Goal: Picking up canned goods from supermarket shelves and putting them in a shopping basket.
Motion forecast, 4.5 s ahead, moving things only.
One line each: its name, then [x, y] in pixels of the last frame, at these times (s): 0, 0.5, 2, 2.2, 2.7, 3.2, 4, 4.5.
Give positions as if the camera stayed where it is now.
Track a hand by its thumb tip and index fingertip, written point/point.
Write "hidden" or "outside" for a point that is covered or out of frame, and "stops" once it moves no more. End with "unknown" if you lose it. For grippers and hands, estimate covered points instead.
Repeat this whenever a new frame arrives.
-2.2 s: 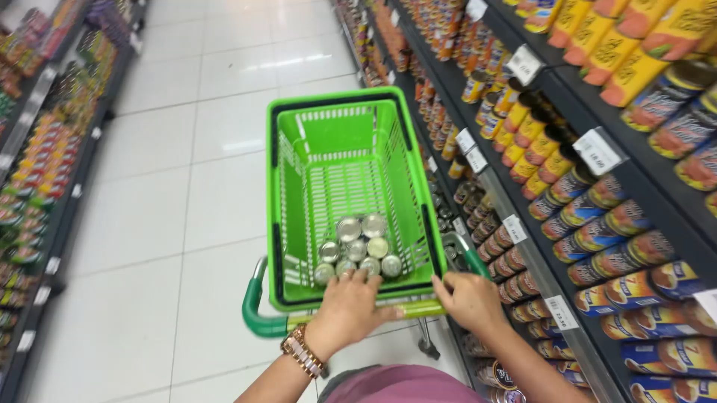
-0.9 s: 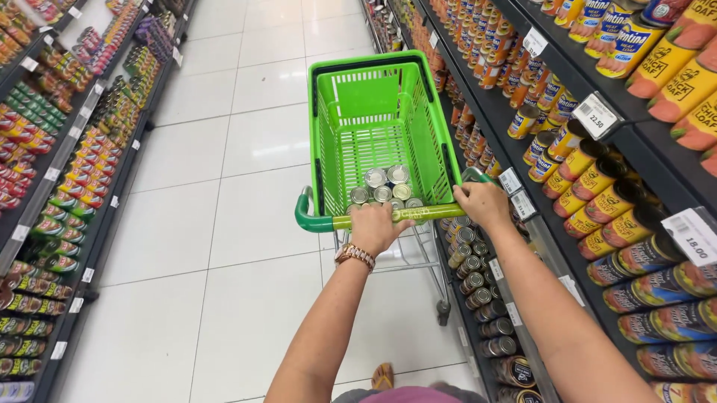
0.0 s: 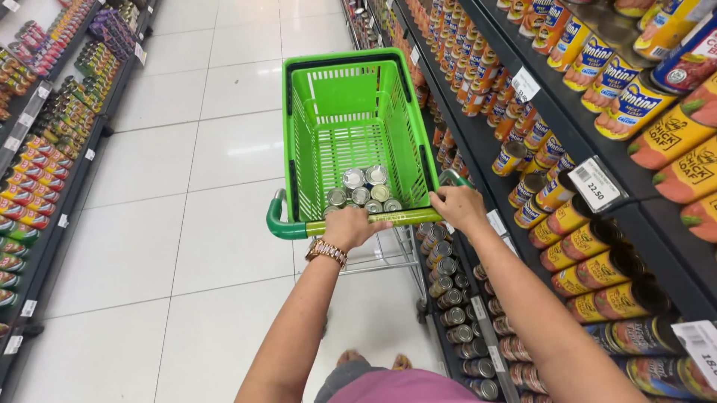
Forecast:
shopping cart with green basket: [356, 151] [342, 151] [373, 158] stops
yellow Chick Loaf can: hidden hidden outside outside outside [703, 261] [673, 260] [668, 261]
left hand: [393, 225]/[361, 227] [384, 222]/[357, 234] outside outside outside [652, 291]/[689, 227] [628, 285]/[661, 240] [627, 286]/[657, 242]
right hand: [431, 191]/[438, 198] [426, 200]/[434, 198] outside outside outside outside outside outside/[711, 253]

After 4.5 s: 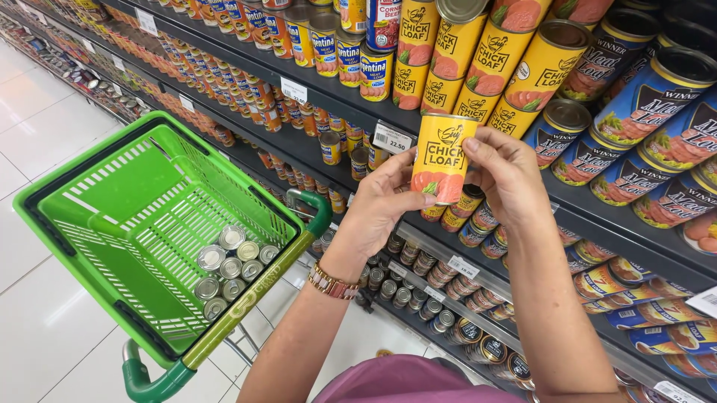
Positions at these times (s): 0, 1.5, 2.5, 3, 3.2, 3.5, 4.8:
yellow Chick Loaf can: [443, 158] [423, 177] [424, 186] [420, 189] [422, 184] [426, 189] [439, 189]
left hand: [431, 196]/[430, 148] [406, 161]/[443, 166] [403, 156]/[441, 165] [392, 159]/[439, 169] [405, 157]/[426, 156] [423, 172]/[413, 158] [454, 219]/[438, 163]
right hand: [474, 140]/[460, 134] [450, 159]/[452, 153] [453, 161]/[455, 158] [444, 165]/[440, 160] [448, 165]/[443, 156] [448, 174]/[447, 154] [435, 209]/[466, 174]

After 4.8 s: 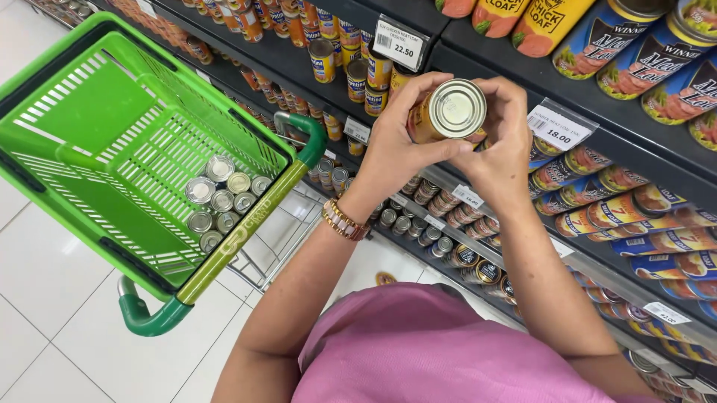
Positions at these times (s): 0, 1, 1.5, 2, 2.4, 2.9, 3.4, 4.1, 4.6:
yellow Chick Loaf can: [448, 113] [432, 122] [417, 128] [410, 129] [406, 126] [413, 141] [411, 142] stops
left hand: [466, 148]/[448, 78] [450, 155]/[427, 96] [416, 153]/[422, 101] [407, 157]/[417, 101] [404, 154]/[411, 97] [410, 166]/[418, 110] [409, 168]/[419, 111] [409, 172]/[419, 115] [407, 172]/[419, 117]
right hand: [441, 138]/[482, 93] [417, 142]/[460, 102] [406, 152]/[445, 116] [400, 151]/[429, 108] [397, 147]/[422, 107] [398, 158]/[431, 122] [395, 158]/[432, 124] [397, 160]/[428, 126] [400, 162]/[429, 127]

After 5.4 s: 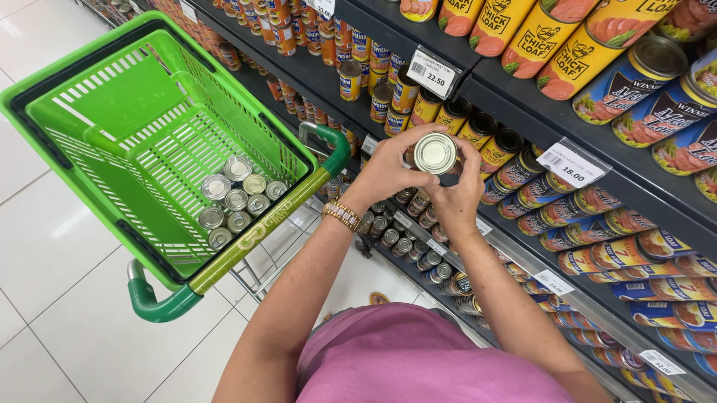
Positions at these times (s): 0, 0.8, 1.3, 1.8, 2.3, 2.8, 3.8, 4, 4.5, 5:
yellow Chick Loaf can: [432, 154] [488, 127] [607, 80] outside outside outside [665, 15] [665, 15] hidden hidden
left hand: [430, 179]/[441, 127] [475, 180]/[486, 85] [608, 131]/[596, 45] outside outside [651, 18]/outside [540, 109]/[559, 98] [494, 142]/[504, 136] [511, 177]/[517, 161] [561, 186]/[559, 175]
right hand: [419, 172]/[456, 140] [479, 138]/[519, 92] [638, 91]/[688, 47] outside outside outside [628, 136]/[649, 119] [538, 217]/[541, 205] [552, 211]/[582, 195] [564, 203]/[583, 195]

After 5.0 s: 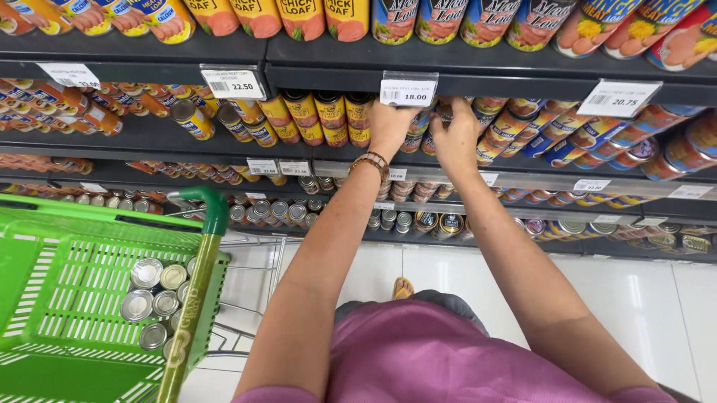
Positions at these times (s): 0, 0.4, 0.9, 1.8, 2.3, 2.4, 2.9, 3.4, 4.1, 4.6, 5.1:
left hand: [424, 102]/[418, 93] [435, 94]/[421, 93] [394, 102]/[388, 93] [395, 119]/[387, 112] [401, 121]/[390, 97] [402, 120]/[391, 96] [397, 115]/[384, 91] [387, 89]/[382, 78] [390, 87]/[382, 78] [393, 80]/[383, 64] [385, 79]/[379, 68]
right hand: [435, 116]/[443, 100] [442, 114]/[441, 95] [442, 116]/[443, 97] [429, 120]/[429, 99] [427, 122]/[425, 99] [426, 122]/[426, 100] [401, 131]/[402, 113] [394, 123]/[400, 118] [401, 125]/[403, 115] [407, 144]/[414, 138] [413, 145]/[418, 137]

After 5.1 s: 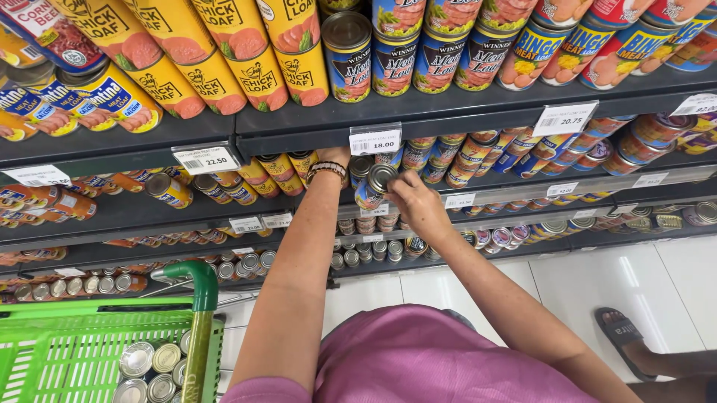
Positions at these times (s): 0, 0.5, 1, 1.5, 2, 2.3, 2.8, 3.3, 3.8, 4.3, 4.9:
blue Winner Meat Loaf can: [375, 187] [381, 195] [405, 210] [404, 207] [404, 207] [401, 206] [401, 207] [393, 220] [399, 222] [391, 214] [401, 221]
left hand: [353, 130]/[346, 120] [353, 157]/[344, 146] [396, 209]/[402, 211] [387, 202]/[403, 203] [392, 201]/[400, 207] [393, 202]/[402, 203] [394, 201]/[398, 196] [378, 195]/[410, 208] [386, 194]/[409, 200] [369, 186]/[406, 201] [386, 229]/[403, 196]
right hand: [388, 195]/[391, 188] [397, 200]/[404, 190] [421, 185]/[422, 178] [427, 191]/[421, 183] [425, 190]/[417, 182] [422, 189]/[417, 181] [416, 190]/[416, 174] [411, 200]/[409, 192] [405, 200]/[410, 185] [407, 198]/[407, 193] [425, 234]/[411, 181]

